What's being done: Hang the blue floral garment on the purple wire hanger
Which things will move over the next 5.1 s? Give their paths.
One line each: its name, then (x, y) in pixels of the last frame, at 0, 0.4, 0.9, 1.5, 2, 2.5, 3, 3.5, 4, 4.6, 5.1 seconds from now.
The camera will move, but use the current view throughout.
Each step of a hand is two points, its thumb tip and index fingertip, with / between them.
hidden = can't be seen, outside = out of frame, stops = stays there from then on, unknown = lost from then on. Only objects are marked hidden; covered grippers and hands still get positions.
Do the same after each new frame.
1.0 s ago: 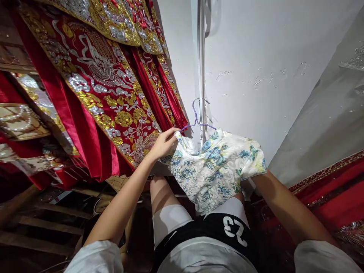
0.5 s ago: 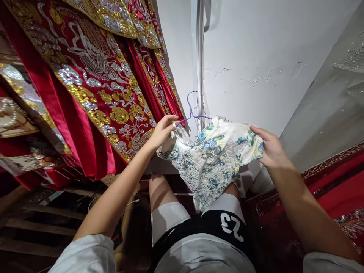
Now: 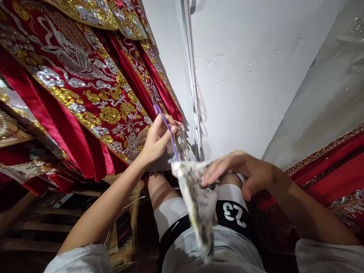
blue floral garment: (196, 193) (177, 199) (206, 155) (202, 162) (204, 152) (196, 152) (200, 152) (201, 151) (202, 152) (201, 152) (205, 152)
purple wire hanger: (170, 136) (180, 152) (211, 111) (195, 120) stops
left hand: (180, 127)/(175, 124) (198, 144)/(189, 138) (174, 123)/(176, 122) (174, 131)/(172, 128) (193, 143)/(187, 139) (199, 161)/(197, 162) (204, 171)/(203, 171) (203, 176)/(198, 173) (205, 175)/(203, 172) (202, 173)/(204, 174) (199, 155)/(198, 154)
right hand: (232, 203)/(202, 178) (212, 136)/(210, 134) (249, 119)/(247, 122) (212, 128)/(203, 117) (213, 159)/(213, 151) (204, 163)/(203, 172) (202, 168)/(206, 177) (203, 175)/(203, 181) (206, 175)/(208, 181) (206, 153)/(204, 159) (202, 139)/(200, 145)

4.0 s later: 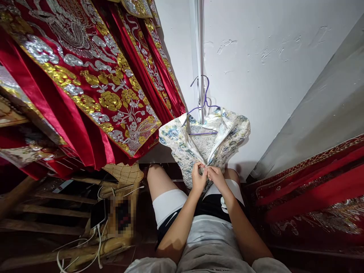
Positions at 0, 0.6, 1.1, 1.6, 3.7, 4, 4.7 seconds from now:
blue floral garment: (203, 146) (203, 147) (207, 147) (205, 148) (203, 182) (209, 174) (208, 162)
left hand: (205, 169)/(203, 167) (203, 168)/(204, 169) (201, 149)/(200, 149) (200, 126)/(199, 128) (207, 164)/(206, 170) (212, 172)/(216, 159) (184, 174)/(176, 181)
right hand: (206, 169)/(207, 175) (208, 148)/(206, 154) (206, 133)/(203, 139) (206, 134)/(206, 143) (207, 151)/(199, 164) (206, 158)/(197, 158) (222, 131)/(212, 121)

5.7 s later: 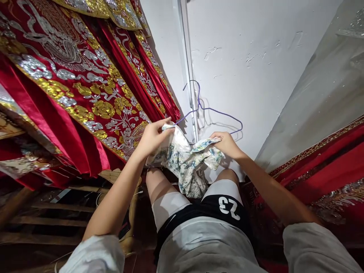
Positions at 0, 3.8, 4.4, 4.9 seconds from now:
blue floral garment: (188, 161) (186, 146) (193, 154) (191, 154)
purple wire hanger: (201, 117) (181, 96) (182, 115) (182, 115)
right hand: (211, 145)/(208, 144) (208, 118)/(209, 98) (198, 152)/(204, 154) (194, 154)/(199, 157)

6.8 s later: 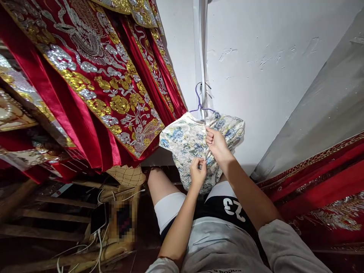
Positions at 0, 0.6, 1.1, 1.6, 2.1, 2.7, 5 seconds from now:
blue floral garment: (200, 148) (204, 152) (204, 153) (214, 169) (216, 165) (203, 166) (210, 148)
left hand: (206, 161)/(206, 164) (207, 121)/(209, 122) (170, 149)/(172, 150) (209, 157)/(210, 160) (204, 173)/(201, 177) (177, 164)/(171, 163) (181, 153)/(180, 147)
right hand: (204, 124)/(210, 132) (208, 124)/(208, 127) (208, 157)/(209, 160) (217, 150)/(198, 161) (217, 144)/(214, 136) (224, 142)/(219, 143) (248, 103)/(239, 110)

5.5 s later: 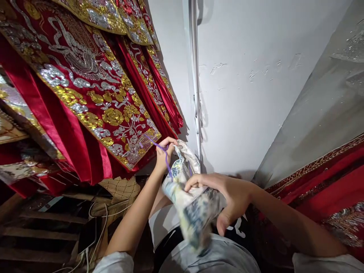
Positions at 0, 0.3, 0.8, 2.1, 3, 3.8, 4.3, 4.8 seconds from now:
blue floral garment: (193, 201) (157, 202) (198, 154) (200, 156) (202, 160) (203, 158) (208, 193) (218, 202)
purple wire hanger: (166, 154) (154, 164) (215, 111) (198, 126) stops
left hand: (175, 146)/(177, 146) (179, 150)/(179, 143) (148, 152)/(167, 147) (198, 189)/(193, 182) (205, 185)/(203, 187) (164, 156)/(165, 155) (208, 174)/(209, 178) (209, 172)/(213, 177)
right hand: (210, 230)/(187, 185) (205, 160)/(198, 137) (242, 135)/(249, 127) unknown

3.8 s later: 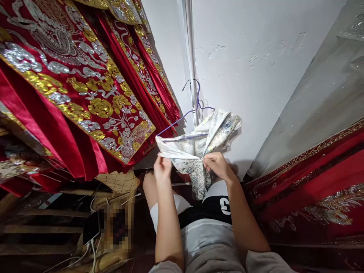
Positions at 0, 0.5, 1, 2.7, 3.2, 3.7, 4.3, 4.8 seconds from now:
blue floral garment: (202, 150) (207, 184) (217, 193) (210, 158) (209, 154) (228, 167) (196, 203) (171, 159)
purple wire hanger: (195, 117) (195, 117) (195, 117) (195, 117) (196, 109) (214, 113) (175, 162) (178, 108)
left hand: (162, 149)/(163, 149) (207, 166)/(208, 169) (208, 164)/(212, 169) (161, 122)/(167, 120) (170, 121)/(172, 125) (186, 120)/(187, 121) (200, 149)/(200, 139) (130, 106)/(147, 110)

